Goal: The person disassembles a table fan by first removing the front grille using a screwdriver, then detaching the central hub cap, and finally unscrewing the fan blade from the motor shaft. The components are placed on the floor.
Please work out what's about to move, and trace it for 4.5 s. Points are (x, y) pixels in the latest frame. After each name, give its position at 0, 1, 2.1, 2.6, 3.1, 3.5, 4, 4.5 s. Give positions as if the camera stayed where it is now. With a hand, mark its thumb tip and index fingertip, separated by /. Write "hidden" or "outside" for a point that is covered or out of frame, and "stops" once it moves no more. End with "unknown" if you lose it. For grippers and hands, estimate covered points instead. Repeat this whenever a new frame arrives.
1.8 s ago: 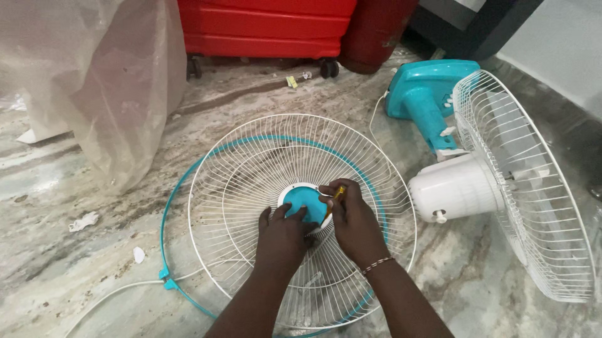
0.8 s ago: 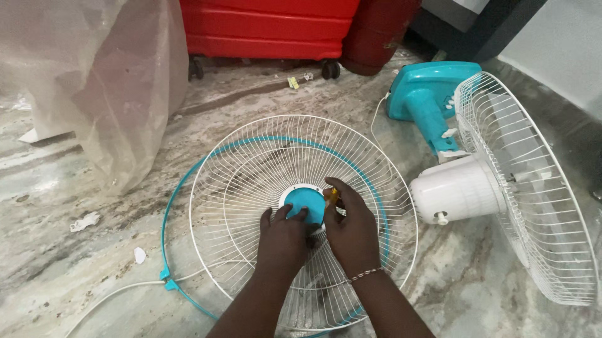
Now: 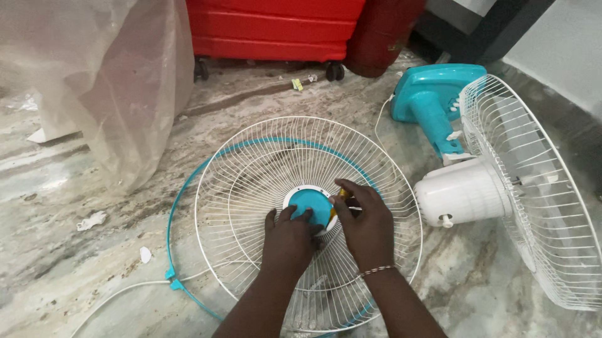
yellow screwdriver: (338, 201) (338, 204) (339, 180) (333, 177) (326, 173) (327, 175) (332, 169) (327, 170)
left hand: (321, 245)/(320, 229) (319, 232)/(320, 229) (315, 226)/(313, 222) (315, 226)/(313, 224) (315, 227)/(314, 224) (317, 226)/(313, 222) (313, 223)/(313, 224) (312, 226)/(314, 224)
right hand: (334, 202)/(340, 181) (336, 201)/(338, 180) (344, 178)/(349, 166) (336, 174)/(342, 159) (327, 165)/(327, 145) (323, 164)/(329, 157) (331, 165)/(337, 146) (330, 169)/(331, 144)

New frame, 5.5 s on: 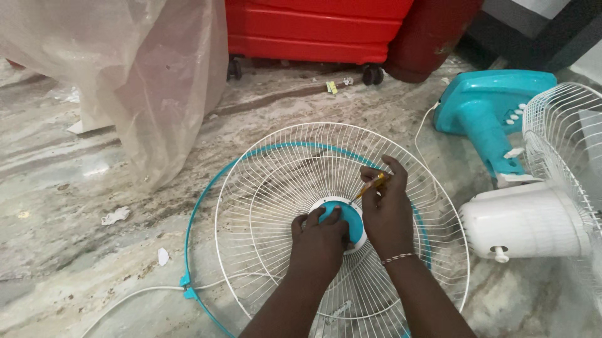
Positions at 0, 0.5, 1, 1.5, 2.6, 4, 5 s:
yellow screwdriver: (371, 186) (386, 186) (367, 210) (366, 207) (376, 185) (366, 176) (360, 198)
left hand: (346, 240)/(345, 238) (349, 242)/(346, 235) (350, 240)/(347, 233) (352, 242)/(348, 237) (346, 233)/(351, 224) (351, 237)/(351, 232) (343, 229)/(352, 212)
right hand: (372, 183)/(383, 158) (372, 186)/(379, 169) (357, 208)/(359, 203) (354, 205)/(355, 201) (380, 175)/(383, 160) (360, 175)/(374, 154) (348, 197)/(349, 195)

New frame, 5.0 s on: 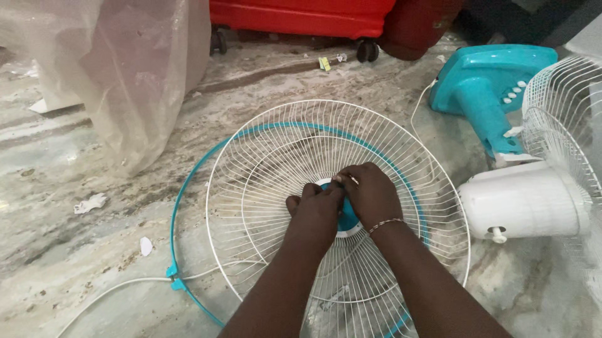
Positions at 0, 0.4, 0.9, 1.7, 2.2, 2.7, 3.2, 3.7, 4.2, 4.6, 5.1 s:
white wire front grille: (336, 210) (336, 209) (339, 208) (339, 211) (330, 212) (346, 195) (380, 163) (383, 159) (376, 159) (357, 191) (345, 192)
round turquoise hub cap: (344, 213) (344, 213) (344, 213) (344, 213) (344, 213) (344, 213) (344, 213) (344, 211) (244, 223) (186, 211) (186, 204)
left hand: (336, 211)/(346, 194) (332, 196)/(336, 185) (336, 195)/(337, 187) (337, 180)/(338, 181) (291, 139)/(292, 141) (215, 92)/(212, 92) (212, 132)/(215, 133) (335, 222)/(330, 220) (226, 234)/(225, 232) (174, 222)/(173, 221) (178, 221)/(181, 218)
right hand: (341, 178)/(342, 177) (346, 183)/(346, 178) (343, 181)/(349, 178) (344, 185)/(342, 185) (333, 259)/(338, 225) (338, 232)/(350, 212) (367, 203)/(382, 183) (371, 199)/(386, 181) (363, 197)/(379, 182) (344, 226)/(358, 210) (332, 224)/(345, 209)

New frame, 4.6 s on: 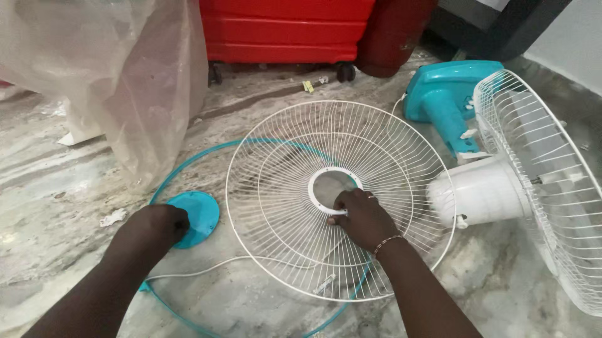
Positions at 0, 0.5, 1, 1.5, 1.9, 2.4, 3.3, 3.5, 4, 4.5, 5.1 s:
yellow screwdriver: hidden hidden hidden hidden hidden hidden hidden hidden hidden (471, 200) (567, 171)
white wire front grille: (337, 193) (327, 195) (326, 196) (327, 196) (328, 195) (327, 197) (325, 190) (326, 192) (320, 189) (294, 190) (259, 145)
turquoise and white table fan: (486, 179) (486, 179) (486, 179) (486, 179) (486, 179) (486, 179) (486, 179) (486, 179) (486, 179) (495, 163) (496, 161)
translucent plastic bag: (124, 80) (124, 80) (124, 80) (124, 80) (124, 80) (124, 80) (108, 48) (110, 50) (119, 62) stops
left hand: (182, 231)/(181, 230) (185, 230)/(188, 228) (187, 213)/(195, 202) (88, 256)/(81, 245) (15, 285)/(22, 276) outside/(6, 317) (108, 136)/(94, 131) (82, 147)/(30, 153) (194, 156)/(168, 144) (179, 178)/(174, 178) (172, 185)/(177, 198)
right hand: (328, 223)/(339, 210) (318, 224)/(328, 210) (317, 225)/(326, 210) (319, 226)/(327, 210) (317, 225)/(325, 208) (325, 228)/(321, 208) (309, 239)/(318, 214) (309, 238)/(317, 212) (323, 236)/(321, 193) (462, 198)/(453, 180) (559, 167)/(548, 141)

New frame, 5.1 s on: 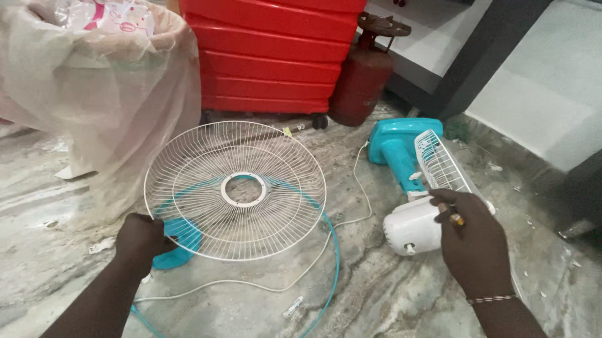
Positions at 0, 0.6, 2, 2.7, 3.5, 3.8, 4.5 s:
yellow screwdriver: (451, 216) (543, 229) (381, 239) (338, 278) (360, 244) (342, 251) (231, 217)
white wire front grille: (241, 191) (259, 192) stops
turquoise and white table fan: (429, 208) (439, 216) (423, 218) (395, 207) (390, 215) stops
left hand: (163, 223)/(165, 234) (225, 213)/(207, 194) (393, 293)/(371, 256) (309, 213)/(300, 197) (340, 266)/(334, 246) (327, 272)/(321, 271) (228, 232)/(219, 237)
right hand: (447, 213)/(439, 195) (514, 211)/(502, 203) (361, 236)/(371, 211) (339, 281)/(333, 260) (357, 248)/(356, 231) (346, 252)/(347, 232) (391, 230)/(397, 214)

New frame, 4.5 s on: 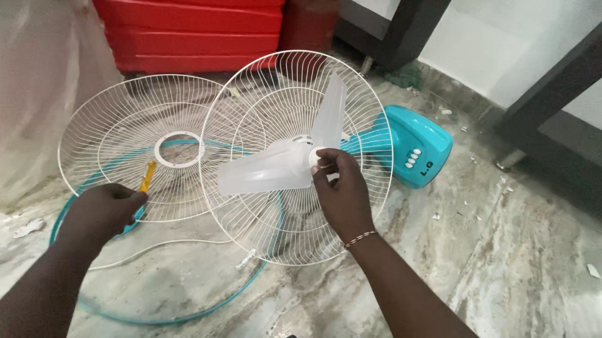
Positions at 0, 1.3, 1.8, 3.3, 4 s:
yellow screwdriver: (147, 180) (184, 197) hidden (185, 201) (185, 201)
left hand: (148, 197)/(140, 204) (172, 193)/(166, 192) (248, 151)/(252, 139) (316, 182)/(322, 138) (315, 189)/(323, 139)
right hand: (314, 171)/(319, 155) (329, 171)/(313, 157) (323, 170)/(311, 154) (313, 154)/(331, 151) (315, 149)/(329, 166)

